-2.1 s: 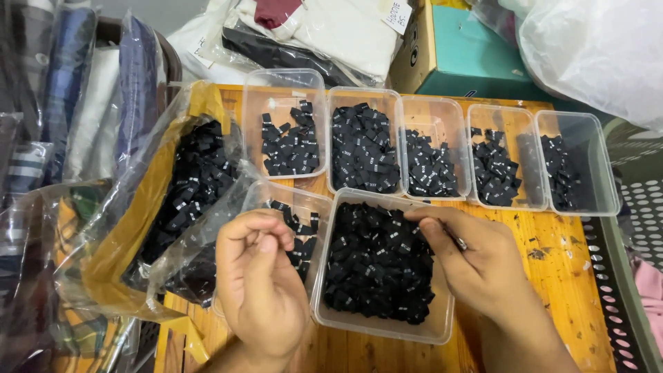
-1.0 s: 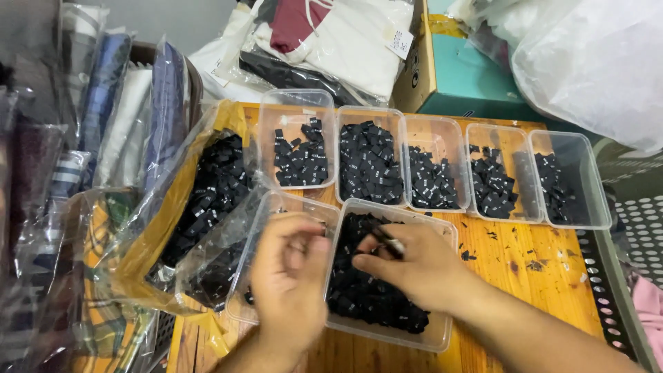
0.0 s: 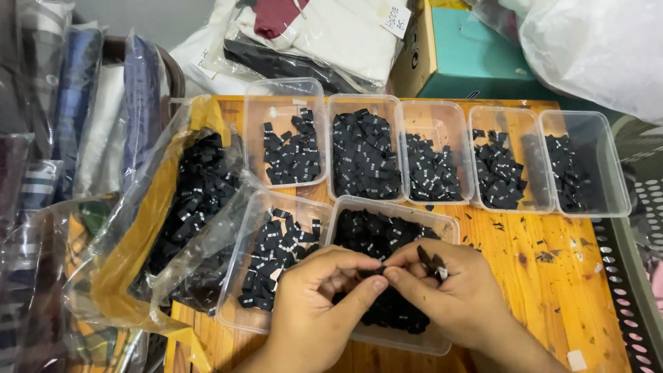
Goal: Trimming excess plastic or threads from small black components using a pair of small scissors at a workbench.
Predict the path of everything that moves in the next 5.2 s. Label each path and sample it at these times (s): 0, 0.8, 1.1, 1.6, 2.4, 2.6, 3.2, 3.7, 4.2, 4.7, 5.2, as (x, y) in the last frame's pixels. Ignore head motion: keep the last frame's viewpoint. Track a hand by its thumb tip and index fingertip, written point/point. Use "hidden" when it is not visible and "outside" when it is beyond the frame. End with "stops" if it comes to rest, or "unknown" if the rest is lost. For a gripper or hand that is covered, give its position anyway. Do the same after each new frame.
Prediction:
small black thread scissors: (434, 266) (392, 271) (393, 270) (391, 273) (390, 275) (390, 275) (391, 276) (393, 277) (392, 278) (392, 279) (410, 260)
small black size label: (379, 269) (354, 257) (356, 259) (353, 262) (355, 263) (355, 263) (355, 265) (356, 267) (357, 268) (357, 269) hidden
left hand: (383, 280)/(381, 265) (349, 262)/(354, 254) (350, 263)/(356, 260) (351, 269)/(355, 263) (351, 271)/(355, 265) (353, 270)/(357, 266) (352, 271)/(357, 268) (353, 273)/(357, 272) (357, 276)/(360, 276) (358, 276)/(361, 278) (357, 272)/(357, 242)
right hand: (390, 274)/(389, 275) (401, 289)/(383, 249) (398, 281)/(389, 261) (392, 285)/(386, 261) (390, 289)/(385, 262) (390, 289)/(384, 263) (390, 289)/(384, 263) (391, 288)/(386, 265) (391, 291)/(384, 265) (390, 292)/(385, 263) (412, 269)/(399, 251)

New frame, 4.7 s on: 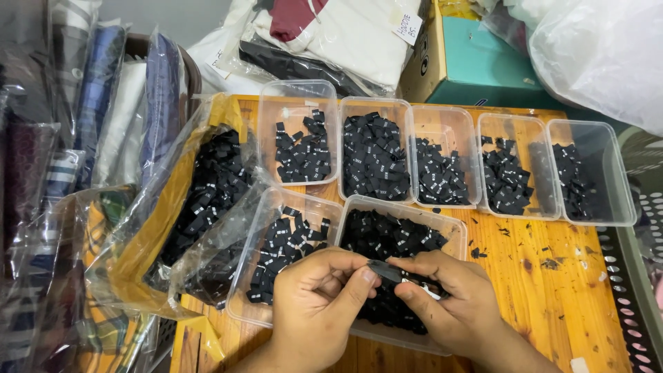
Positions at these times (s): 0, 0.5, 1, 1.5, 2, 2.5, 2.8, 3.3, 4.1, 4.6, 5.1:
small black thread scissors: (402, 277) (420, 259) (441, 242) (442, 260) (517, 200) (505, 191) (532, 191) (509, 194) (431, 263) (423, 272) (406, 314)
left hand: (370, 271)/(373, 273) (369, 267)/(370, 238) (364, 276)/(388, 245) (377, 297)/(402, 241) (351, 261)/(355, 240) (341, 260)/(348, 249) (338, 260)/(342, 252) (337, 258)/(334, 248) (317, 257)/(309, 242) (321, 257)/(312, 242) (321, 257)/(315, 241)
right hand: (400, 289)/(395, 262) (422, 267)/(409, 250) (450, 259)/(426, 233) (412, 273)/(410, 266) (483, 198)/(483, 199) (476, 194)/(476, 192) (499, 186)/(497, 187) (488, 191)/(492, 165) (438, 268)/(435, 258) (438, 273)/(430, 268) (393, 304)/(387, 293)

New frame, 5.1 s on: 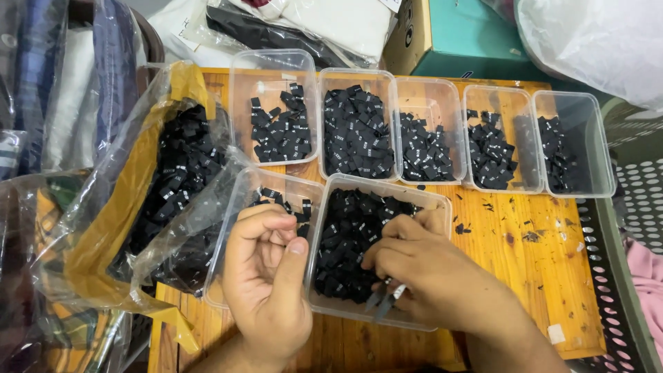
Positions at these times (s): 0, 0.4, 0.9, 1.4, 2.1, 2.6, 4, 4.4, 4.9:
small black thread scissors: (390, 294) (370, 281) (453, 242) (458, 246) (463, 238) (447, 263) (405, 255) (400, 258) (399, 258)
small black size label: hidden hidden (379, 246) (381, 262) (349, 257) (368, 267) (364, 244) (361, 248) (361, 249)
left hand: (297, 240)/(290, 224) (300, 242)/(293, 228) (364, 259)/(370, 239) (375, 263)/(380, 249) (347, 257)/(331, 262) (359, 260)/(347, 265) (353, 252)/(355, 244) stops
right hand: (376, 284)/(371, 273) (391, 273)/(379, 268) (393, 250)/(446, 257) (390, 260)/(442, 259) (410, 248)/(447, 253) (377, 280)/(429, 274) (418, 255)/(380, 241) (404, 264)/(392, 248) (401, 269)/(395, 245)

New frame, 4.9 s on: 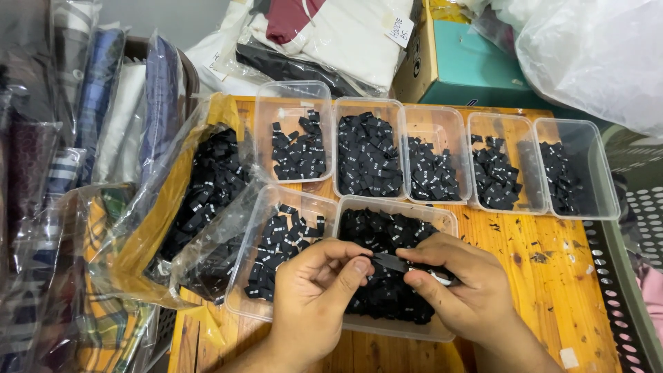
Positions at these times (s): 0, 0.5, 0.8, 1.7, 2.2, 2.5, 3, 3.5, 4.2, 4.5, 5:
small black thread scissors: (406, 266) (405, 268) (406, 269) (406, 270) (406, 270) (428, 256) (439, 257) (557, 194) (421, 290) (403, 291) (401, 291)
left hand: (363, 261)/(368, 256) (365, 263)/(369, 256) (366, 263)/(370, 258) (365, 266)/(368, 258) (364, 265)/(368, 257) (374, 272)/(372, 240) (377, 271)/(384, 256) (370, 275)/(383, 283) (366, 270)/(378, 264) stops
right hand: (408, 276)/(403, 255) (405, 276)/(400, 255) (405, 276)/(402, 257) (406, 279)/(401, 257) (404, 280)/(400, 256) (438, 264)/(402, 247) (410, 266)/(412, 272) (524, 185)/(526, 185) (415, 303)/(411, 259) (396, 307)/(405, 267) (397, 307)/(405, 274)

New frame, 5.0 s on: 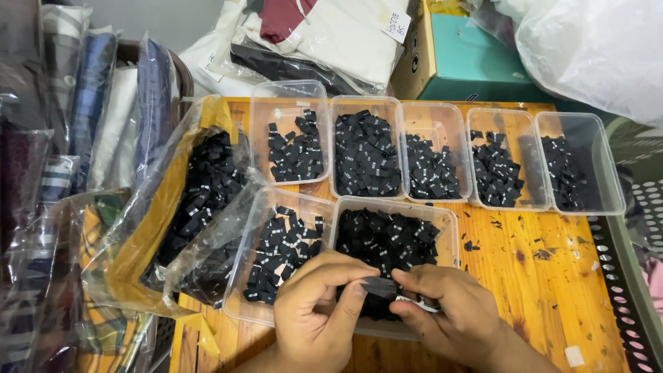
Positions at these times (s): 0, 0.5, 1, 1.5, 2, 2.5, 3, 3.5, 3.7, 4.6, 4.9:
small black thread scissors: (400, 294) (398, 296) (412, 296) (402, 302) (402, 304) (402, 303) (405, 302) (405, 304) (406, 304) (450, 248) (438, 241)
small black size label: (366, 282) (366, 285) (373, 287) (371, 291) (371, 293) (372, 293) (374, 292) (374, 294) (375, 294) hidden hidden
left hand: (360, 279)/(374, 271) (362, 282)/(375, 277) (363, 284)/(374, 279) (361, 290)/(372, 281) (362, 291)/(374, 282) (365, 292)/(371, 284) (366, 290)/(373, 282) (368, 292)/(374, 284) (368, 292)/(374, 284) (335, 280)/(340, 290) (337, 279)/(324, 287)
right hand: (396, 310)/(404, 277) (395, 311)/(398, 278) (410, 309)/(411, 277) (399, 320)/(402, 282) (400, 321)/(404, 284) (402, 320)/(404, 284) (404, 316)/(408, 286) (406, 322)/(409, 289) (406, 320)/(408, 287) (433, 257)/(444, 234) (437, 250)/(444, 234)

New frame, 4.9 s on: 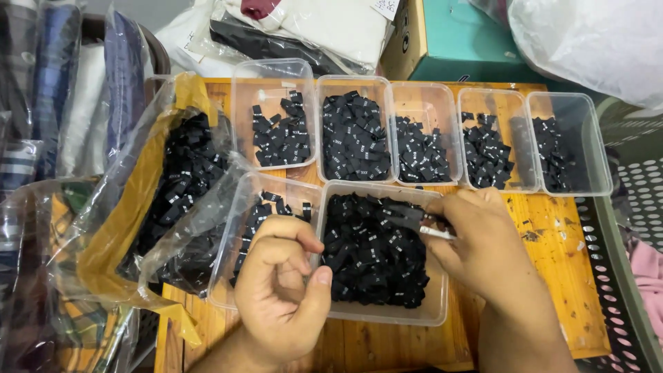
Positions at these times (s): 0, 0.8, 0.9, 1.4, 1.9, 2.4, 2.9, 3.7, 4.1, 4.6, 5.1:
small black thread scissors: (427, 225) (399, 236) (413, 233) (448, 248) (425, 267) (439, 259) (469, 252) (420, 250) (409, 256) (403, 257) (391, 261)
small black size label: hidden hidden hidden (393, 240) (378, 260) (387, 272) (392, 257) (359, 249) (362, 251) (364, 251) (354, 253)
left hand: (321, 265)/(307, 274) (321, 256)/(319, 253) (323, 254)/(320, 252) (368, 260)/(377, 248) (372, 262)/(373, 259) (367, 267)/(380, 272) (361, 262)/(375, 246) (356, 257)/(355, 247) (365, 264)/(352, 238) (357, 256)/(361, 246) (348, 260)/(332, 226)
right hand: (427, 234)/(433, 217) (414, 241)/(419, 236) (417, 243)/(419, 235) (407, 244)/(439, 254) (388, 265)/(414, 272) (393, 278)/(432, 269) (406, 262)/(455, 263) (418, 259)/(390, 236) (411, 261)/(391, 237) (407, 268)/(394, 245) (396, 268)/(383, 251)

